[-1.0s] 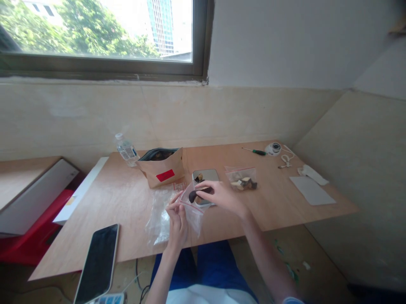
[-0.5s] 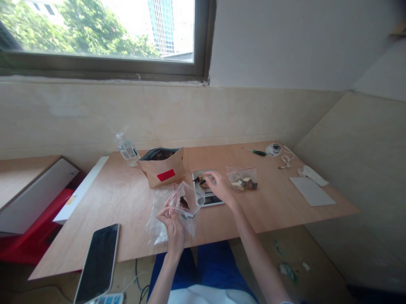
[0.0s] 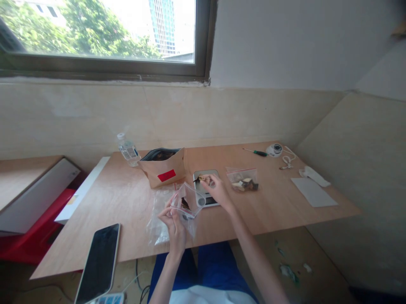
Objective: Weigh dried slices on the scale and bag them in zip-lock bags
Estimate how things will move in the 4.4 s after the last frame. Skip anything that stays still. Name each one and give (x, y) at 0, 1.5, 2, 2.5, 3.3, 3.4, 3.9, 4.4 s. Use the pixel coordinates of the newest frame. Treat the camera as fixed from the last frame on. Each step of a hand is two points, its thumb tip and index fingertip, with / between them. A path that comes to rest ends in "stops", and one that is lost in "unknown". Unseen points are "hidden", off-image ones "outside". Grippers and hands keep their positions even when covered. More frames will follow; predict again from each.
clear zip-lock bag: (187, 205) (190, 210) (198, 198) (196, 208) stops
bunch of tan and dark dried slices: (205, 180) (187, 207) (199, 191) (199, 201) (202, 204) (204, 201) (202, 201) (202, 204)
left hand: (173, 210)/(172, 211) (175, 201)/(177, 201) (175, 208)/(182, 195) (171, 202)/(177, 206) (171, 199)/(179, 207) (177, 201)/(182, 204) (174, 202)/(176, 200) (171, 201)/(171, 200)
right hand: (202, 182)/(201, 180) (200, 198)/(194, 186) (216, 181)/(211, 183) (217, 190)/(208, 192) (220, 194)/(213, 196) (223, 192)/(215, 193) (220, 195)/(212, 192) (222, 195)/(219, 195)

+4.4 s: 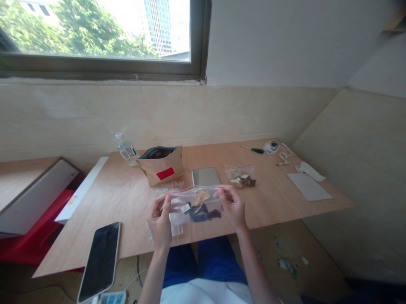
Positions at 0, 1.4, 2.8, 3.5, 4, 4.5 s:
clear zip-lock bag: (196, 205) (187, 209) (189, 210) (190, 206) (195, 205) (194, 207)
left hand: (169, 197)/(170, 197) (179, 202)/(180, 201) (184, 205)/(185, 204) (179, 203)/(179, 203) (181, 205)/(182, 201) (181, 207)/(181, 205)
right hand: (219, 190)/(217, 191) (189, 200)/(188, 201) (188, 200)/(190, 204) (196, 202)/(196, 192) (207, 193)/(206, 194) (210, 193)/(208, 195)

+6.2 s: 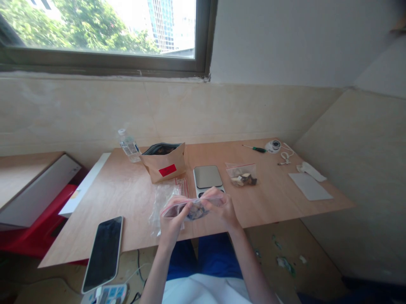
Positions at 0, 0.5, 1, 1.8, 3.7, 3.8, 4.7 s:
clear zip-lock bag: (196, 209) (196, 208) (196, 205) (234, 192) (247, 190) stops
brown paper pouch with red label: (165, 162) (165, 162) (165, 162) (165, 162) (174, 178) stops
left hand: (191, 204)/(191, 204) (194, 202)/(195, 201) (193, 198)/(193, 196) (180, 183)/(191, 190) (174, 185)/(176, 180) (174, 184)/(176, 180) (170, 182)/(171, 178)
right hand: (203, 201)/(203, 202) (199, 200)/(197, 200) (202, 191)/(196, 195) (253, 177)/(245, 187) unknown

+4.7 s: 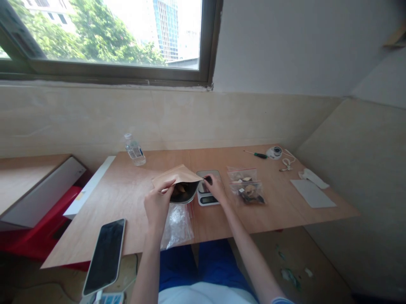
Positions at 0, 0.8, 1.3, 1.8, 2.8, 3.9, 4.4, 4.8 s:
few brown dried slices: hidden hidden hidden (183, 195) (214, 178) stops
right hand: (206, 179)/(206, 176) (175, 193)/(171, 186) (179, 203)/(174, 197) (183, 198)/(179, 197) (214, 171)/(214, 168) (173, 190)/(166, 186) (172, 190)/(164, 186) unknown

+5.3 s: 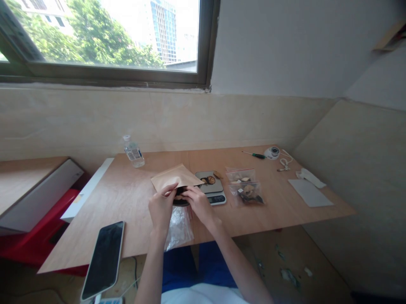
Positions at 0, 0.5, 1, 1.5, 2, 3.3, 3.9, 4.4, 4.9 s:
handful of tan dried slices: (181, 196) (217, 184) (209, 184) (210, 184) (205, 185) (209, 185) stops
handful of brown dried slices: hidden hidden hidden hidden hidden hidden (187, 200) (208, 170) (206, 173)
left hand: (175, 188)/(177, 184) (172, 187)/(174, 183) (171, 188)/(172, 183) (171, 188)/(172, 184) (170, 188)/(171, 184) (171, 191)/(172, 187) (168, 188)/(169, 184) stops
right hand: (184, 196)/(178, 197) (214, 189)/(213, 186) (212, 180)/(211, 177) (217, 185)/(216, 184) (207, 190)/(201, 187) unknown

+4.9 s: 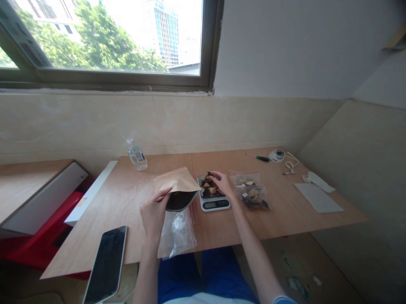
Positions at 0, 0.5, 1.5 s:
brown paper pouch with red label: (178, 187) (178, 187) (172, 173)
small dark dried slice: hidden (220, 175) (231, 193)
left hand: (170, 193)/(170, 189) (170, 194)/(170, 189) (165, 182)/(153, 172)
right hand: (210, 176)/(208, 172) (219, 177)/(219, 173) (233, 195)/(232, 190)

